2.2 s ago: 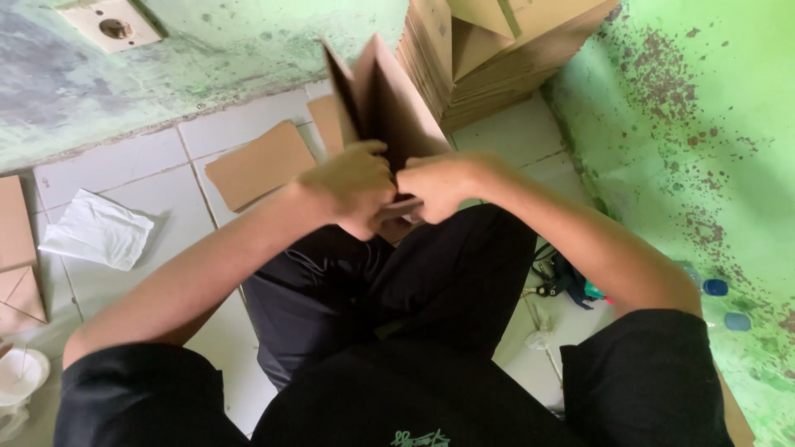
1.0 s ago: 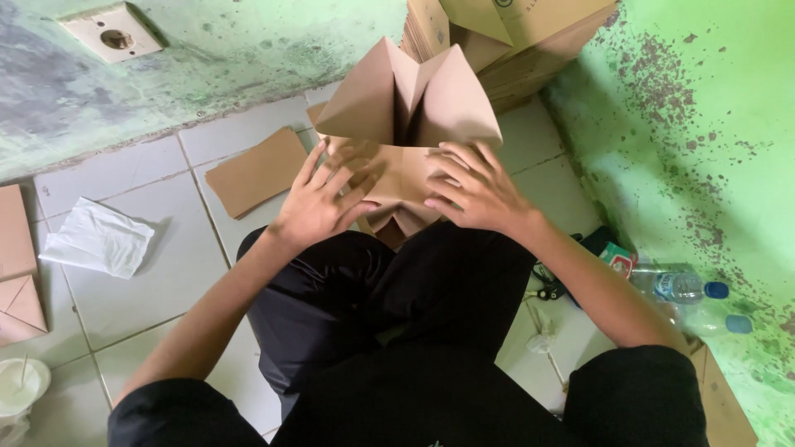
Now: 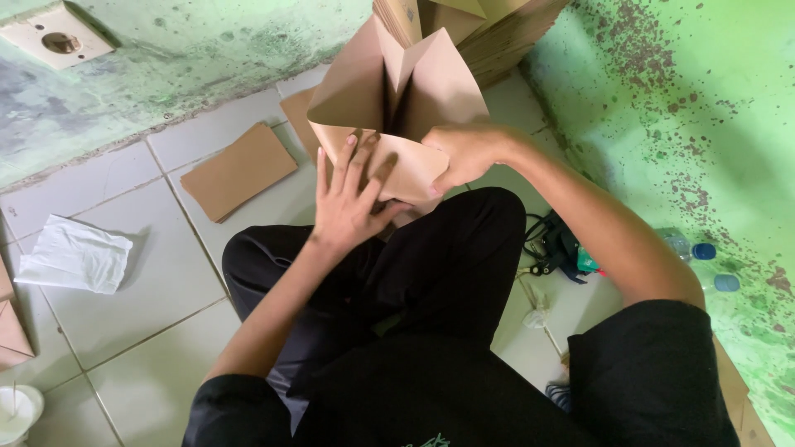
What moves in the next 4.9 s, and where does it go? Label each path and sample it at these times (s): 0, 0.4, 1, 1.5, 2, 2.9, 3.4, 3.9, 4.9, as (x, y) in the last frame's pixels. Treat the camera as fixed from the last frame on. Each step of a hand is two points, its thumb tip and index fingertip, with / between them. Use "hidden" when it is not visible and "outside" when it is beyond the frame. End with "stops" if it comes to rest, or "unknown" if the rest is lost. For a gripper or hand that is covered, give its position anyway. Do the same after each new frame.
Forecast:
brown paper bag with logo: (393, 122) (397, 124) (402, 125) (391, 116) (352, 135) (363, 153) (368, 147) (351, 137) (355, 139)
left hand: (411, 204)/(395, 158) (366, 197)/(356, 177) (364, 197)/(355, 191) (371, 217)/(371, 207) (366, 226)/(361, 223) (372, 198)/(351, 169) (366, 188)/(374, 183) (367, 184)/(375, 190) (376, 188)/(376, 193)
right hand: (432, 195)/(434, 171) (427, 187)/(403, 134) (410, 206)/(417, 194) (374, 211)/(378, 214) (421, 194)/(418, 197) (446, 143)/(437, 141) (391, 191)/(391, 167) (371, 196)/(380, 178) (386, 198)/(384, 197)

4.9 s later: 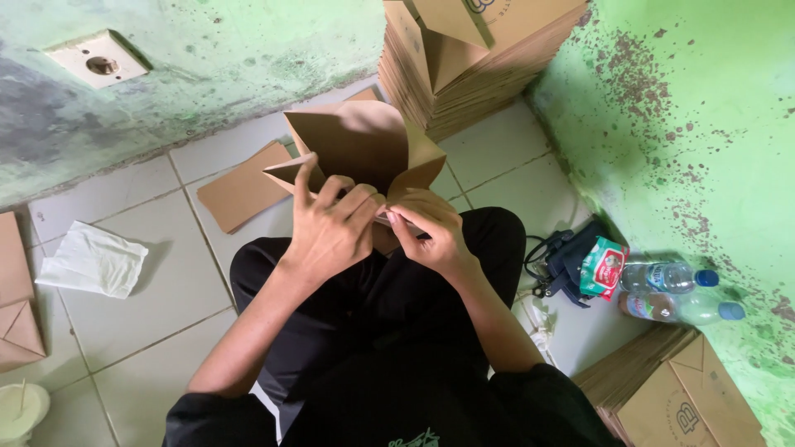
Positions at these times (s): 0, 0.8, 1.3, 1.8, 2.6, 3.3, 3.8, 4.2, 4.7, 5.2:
brown paper bag with logo: (360, 155) (386, 144) (437, 172) (430, 166) (426, 189) (428, 187) (400, 204) (393, 208) (383, 215) (374, 221)
left hand: (378, 201)/(378, 206) (403, 220)/(389, 231) (364, 173)/(361, 175) (407, 226)/(402, 218) (405, 226)/(400, 237) (406, 249)/(380, 201) (426, 249)/(406, 177) (420, 245)/(406, 169) (415, 249)/(403, 180) (409, 227)/(404, 197)
right hand: (387, 211)/(385, 210) (400, 231)/(411, 246) (438, 215)/(432, 211) (418, 220)/(423, 210) (419, 226)/(416, 231) (420, 246)/(484, 239) (431, 222)/(452, 201) (423, 214)/(421, 203) (422, 215)/(413, 211) (411, 241)/(413, 199)

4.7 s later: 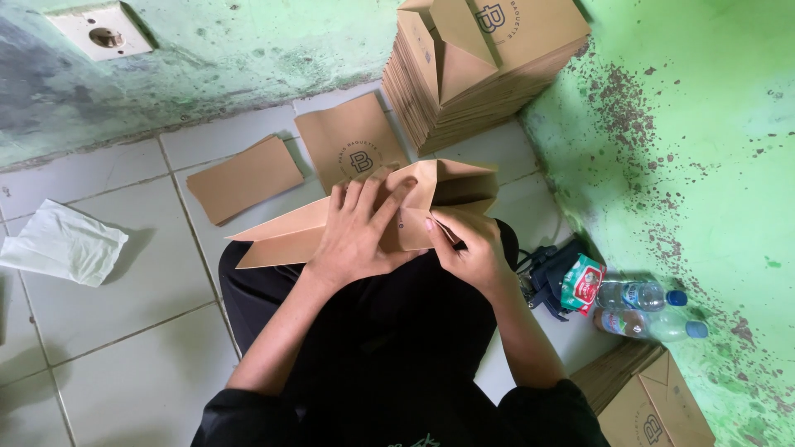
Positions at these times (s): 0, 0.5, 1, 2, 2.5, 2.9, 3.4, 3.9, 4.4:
brown paper bag with logo: (391, 217) (382, 222) (384, 232) (382, 228) (373, 235) (373, 237) (373, 237) (374, 233) (376, 186)
left hand: (418, 253)/(414, 185) (414, 231)/(414, 201) (417, 241)/(413, 228) (421, 233)/(419, 221) (414, 235)/(421, 235) (411, 238)/(400, 239) (410, 242)/(384, 237) (399, 237)/(399, 220) (409, 215)/(413, 185)
right hand: (432, 219)/(424, 215) (418, 245)/(425, 204) (428, 232)/(433, 215) (418, 222)/(416, 204) (417, 235)/(411, 217) (429, 229)/(420, 217) (423, 233)/(412, 229) (424, 228)/(410, 222) (461, 164)/(459, 151)

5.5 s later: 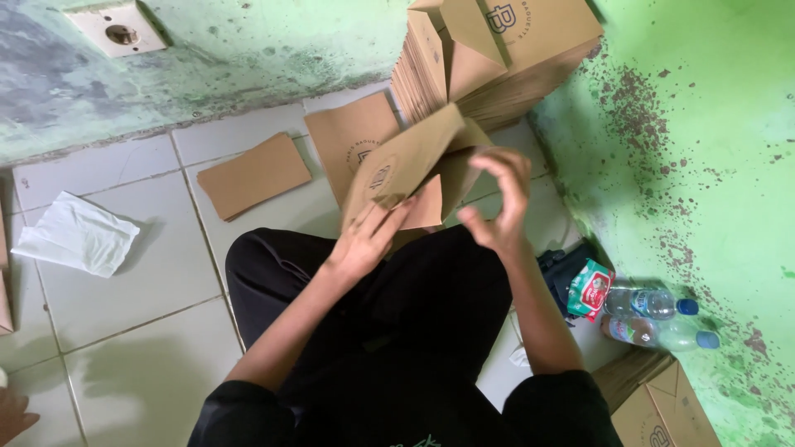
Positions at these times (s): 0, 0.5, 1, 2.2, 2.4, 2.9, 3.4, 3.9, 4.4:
brown paper bag with logo: (410, 174) (436, 160) (405, 154) (416, 165) (413, 170) (423, 166) (435, 167) (413, 200) (400, 208)
left hand: (397, 222)/(419, 199) (417, 216)/(420, 197) (423, 238)/(409, 239) (401, 231)/(388, 202) (392, 234)/(378, 221) (381, 223)/(389, 221) (420, 230)/(397, 184) (424, 246)/(431, 167) (417, 241)/(422, 182)
right hand: (457, 220)/(471, 160) (433, 225)/(425, 187) (450, 217)/(420, 200) (452, 214)/(426, 174) (445, 213)/(441, 197) (432, 228)/(436, 222) (444, 207)/(445, 210) (450, 208)/(452, 217) (434, 226)/(431, 202)

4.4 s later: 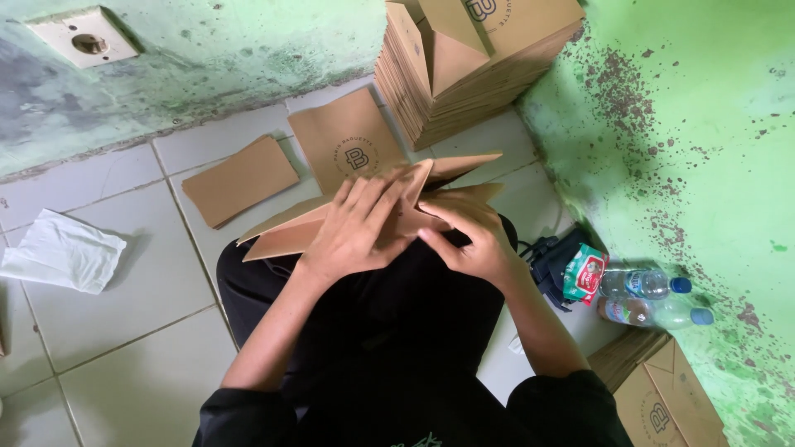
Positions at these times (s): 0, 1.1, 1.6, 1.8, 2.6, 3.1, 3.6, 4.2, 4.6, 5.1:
brown paper bag with logo: (388, 209) (376, 207) (361, 109) (339, 109) (344, 133) (358, 169) (357, 196) (353, 151) stops
left hand: (408, 241)/(409, 181) (405, 199)/(393, 198) (343, 193)/(339, 180) (317, 198)/(308, 180) (346, 192)/(339, 178) (295, 181)/(304, 171) (303, 229)/(307, 197) (312, 178)/(307, 182) (317, 170)/(302, 169) (330, 186)/(314, 172)
right hand: (422, 226)/(418, 202) (433, 203)/(423, 196) (367, 252)/(362, 222) (405, 208)/(411, 181) (352, 262)/(350, 235) (416, 182)/(415, 157) (419, 226)/(407, 183) (416, 149)/(423, 162) (396, 153)/(402, 153) (397, 163)/(392, 154)

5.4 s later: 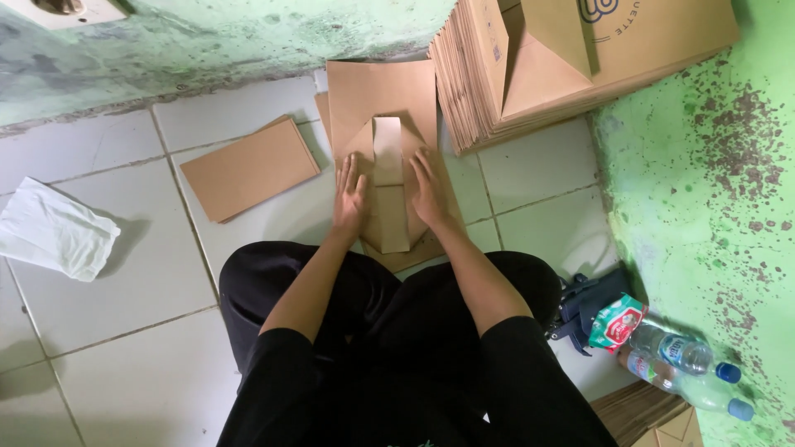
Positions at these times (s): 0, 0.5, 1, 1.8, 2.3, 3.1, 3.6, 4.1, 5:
left hand: (367, 186)/(367, 178) (372, 183)/(361, 177) (345, 170)/(346, 130) (356, 202)/(361, 179) (349, 175)/(342, 170) (381, 223)/(362, 186) (357, 244)/(361, 205) (355, 224)/(354, 210) (374, 214)/(363, 190)
right hand: (423, 187)/(411, 158) (375, 188)/(400, 148) (407, 167)/(407, 126) (381, 201)/(355, 167) (421, 166)/(418, 152) (393, 221)/(398, 178) (420, 242)/(405, 211) (416, 225)/(423, 216) (396, 209)/(401, 185)

